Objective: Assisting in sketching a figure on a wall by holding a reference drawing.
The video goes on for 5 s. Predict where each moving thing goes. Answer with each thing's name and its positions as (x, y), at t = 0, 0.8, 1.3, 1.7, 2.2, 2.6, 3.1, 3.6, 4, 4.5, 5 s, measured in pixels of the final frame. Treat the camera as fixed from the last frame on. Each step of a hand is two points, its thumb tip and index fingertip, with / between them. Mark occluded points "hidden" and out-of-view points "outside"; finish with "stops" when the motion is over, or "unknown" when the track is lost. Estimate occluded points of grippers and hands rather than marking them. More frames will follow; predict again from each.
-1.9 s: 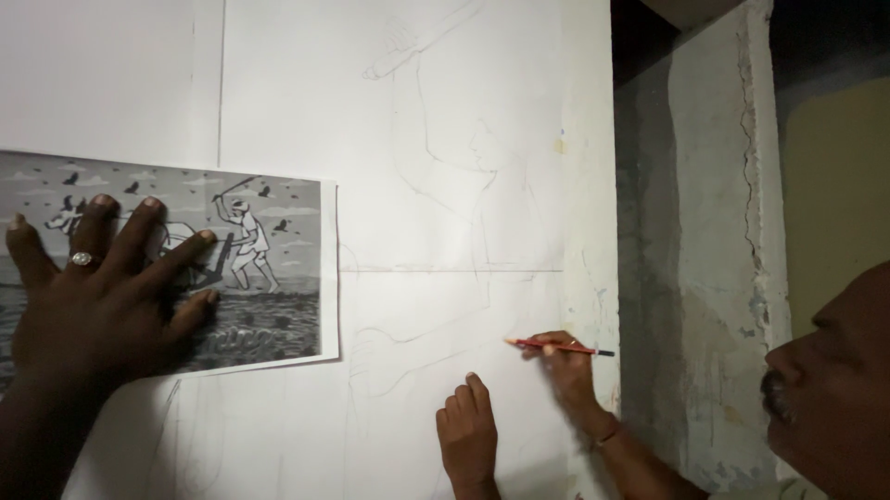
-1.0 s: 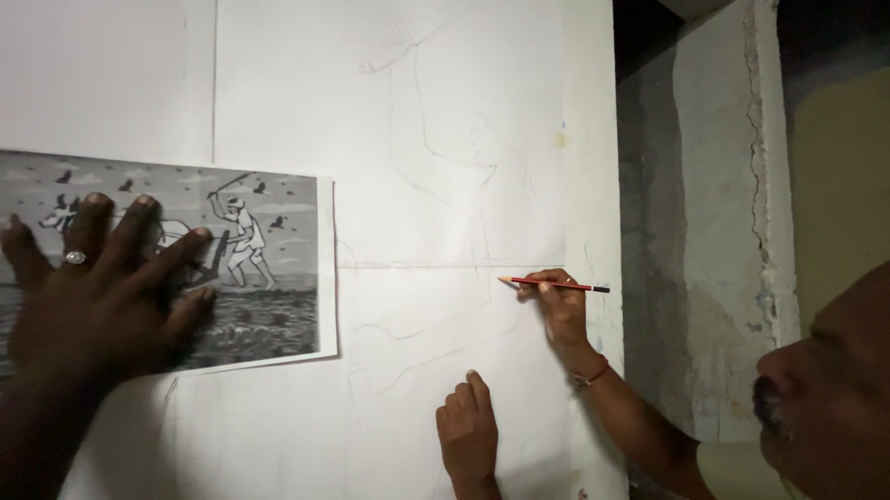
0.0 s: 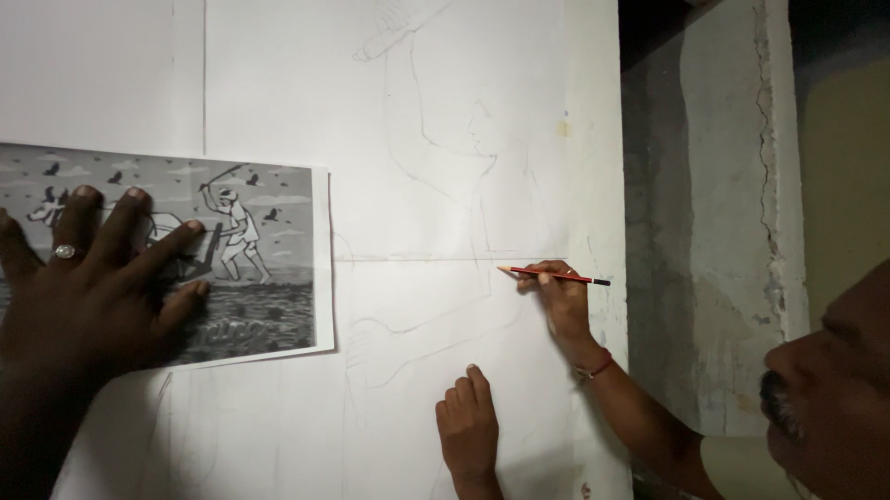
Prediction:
left hand: (198, 296)/(188, 224) (201, 291)/(191, 212) (202, 293)/(196, 215) (200, 294)/(197, 217) (202, 293)/(194, 216) (203, 294)/(191, 217) (201, 296)/(189, 214) (201, 288)/(195, 208) (203, 280)/(196, 203) (204, 286)/(193, 209) (196, 288)/(191, 209)
right hand: (542, 273)/(536, 269) (543, 266)/(536, 262) (542, 268)/(535, 264) (542, 269)/(536, 265) (541, 270)/(535, 267) (539, 272)/(533, 269) (539, 287)/(532, 284) (570, 279)/(562, 266) (532, 298)/(533, 277) (533, 301)/(534, 280) (536, 297)/(549, 267)

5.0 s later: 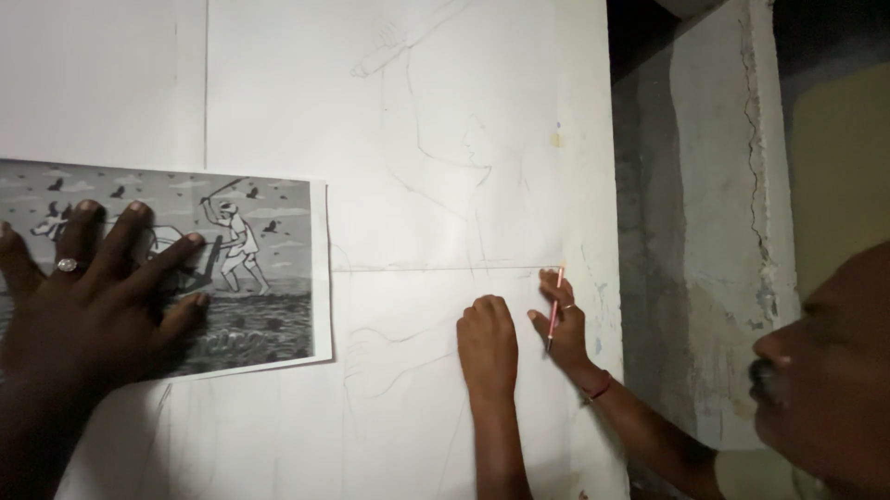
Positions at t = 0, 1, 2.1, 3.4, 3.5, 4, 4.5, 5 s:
right hand: (528, 311)/(540, 282) (532, 327)/(541, 301) (532, 324)/(553, 286) (544, 341)/(547, 319) (544, 343)/(547, 318) (588, 296)/(579, 278) (566, 164)/(561, 162) (556, 173)/(550, 172)

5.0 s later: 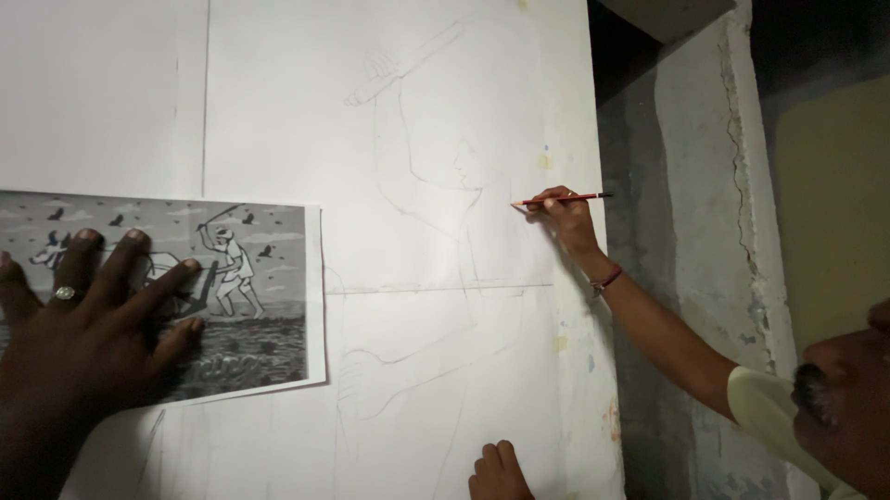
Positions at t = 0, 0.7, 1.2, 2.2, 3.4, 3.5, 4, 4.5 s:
right hand: (545, 198)/(539, 197) (547, 222)/(542, 225) (556, 230)/(551, 231) (560, 199)/(555, 198) (561, 180)/(556, 180) (558, 182)/(555, 181) (554, 186)/(550, 185) (556, 195)/(551, 198)

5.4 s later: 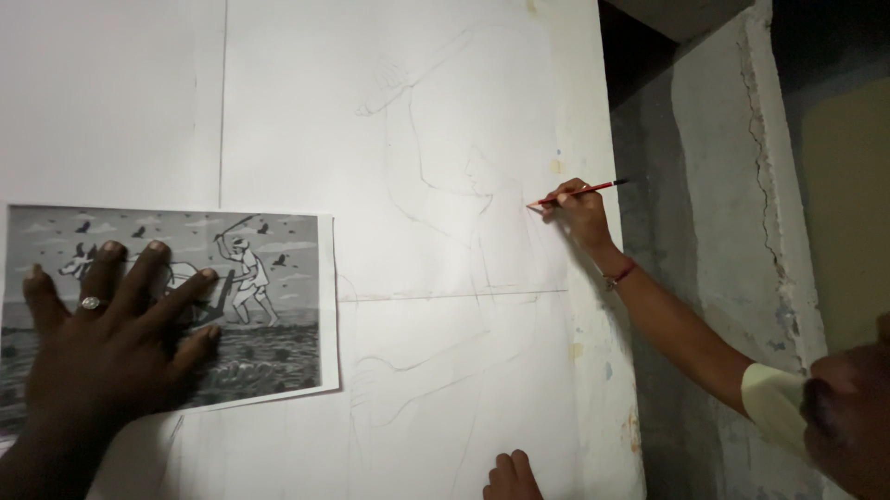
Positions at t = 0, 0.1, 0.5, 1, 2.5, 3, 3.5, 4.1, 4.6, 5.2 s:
left hand: (217, 336)/(208, 262) (217, 336)/(210, 261) (216, 335)/(210, 261) (217, 334)/(212, 261) (212, 338)/(207, 266) (213, 339)/(206, 269) (209, 341)/(200, 274) stops
right hand: (558, 191)/(555, 192) (559, 192)/(556, 192) (560, 191)/(556, 191) (559, 190)/(556, 191) (574, 222)/(571, 223) (585, 249)/(580, 251) (589, 272)/(583, 273) (593, 306)/(588, 308) (617, 276)/(607, 265) (568, 265)/(566, 254)

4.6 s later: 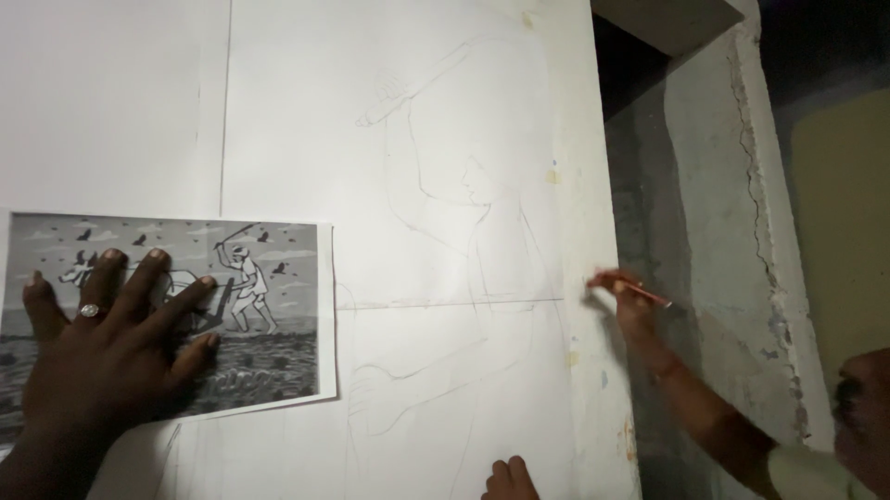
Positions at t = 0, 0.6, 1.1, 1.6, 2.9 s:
left hand: (207, 345)/(190, 286) (208, 345)/(194, 282) (217, 341)/(208, 268) (204, 342)/(192, 283) (215, 341)/(208, 265)
right hand: (610, 287)/(600, 276) (561, 276)/(560, 265) (558, 276)/(555, 259) (561, 274)/(557, 263) (552, 261)/(547, 232)

